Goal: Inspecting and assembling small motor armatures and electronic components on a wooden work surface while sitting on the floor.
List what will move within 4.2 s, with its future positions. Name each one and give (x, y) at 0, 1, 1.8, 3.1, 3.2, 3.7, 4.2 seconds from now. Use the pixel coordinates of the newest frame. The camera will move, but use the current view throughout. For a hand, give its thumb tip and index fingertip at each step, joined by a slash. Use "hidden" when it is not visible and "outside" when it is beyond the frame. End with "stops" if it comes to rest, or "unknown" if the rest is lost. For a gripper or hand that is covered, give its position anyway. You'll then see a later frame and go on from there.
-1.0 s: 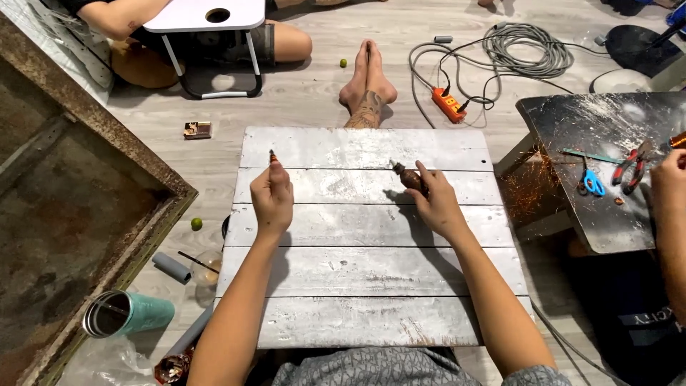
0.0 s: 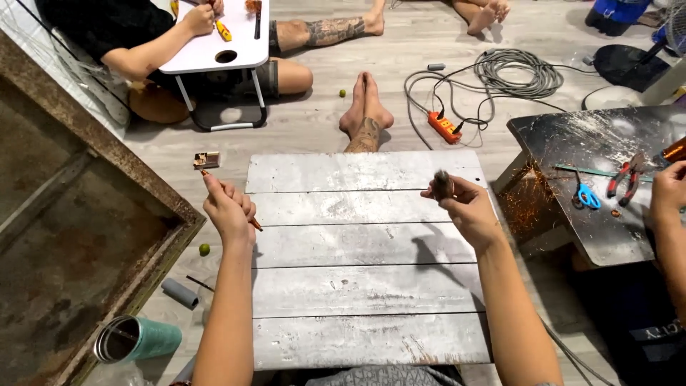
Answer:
copper-wound motor armature: (443, 187) (470, 267) (443, 201) stops
orange utility knife: (230, 199) (195, 167) (232, 195) (356, 214) (358, 217) (371, 246) (359, 215)
left hand: (204, 175)/(226, 199) (193, 164)/(206, 202) (242, 195)/(240, 225) (361, 215)/(344, 240) (365, 218)/(345, 242) (372, 249)/(359, 268) (357, 216)/(353, 227)
right hand: (438, 207)/(441, 179) (478, 280)/(452, 262) (440, 208)/(453, 186) (372, 226)/(365, 228) (375, 227)/(368, 231) (384, 234)/(380, 236) (374, 231)/(369, 235)

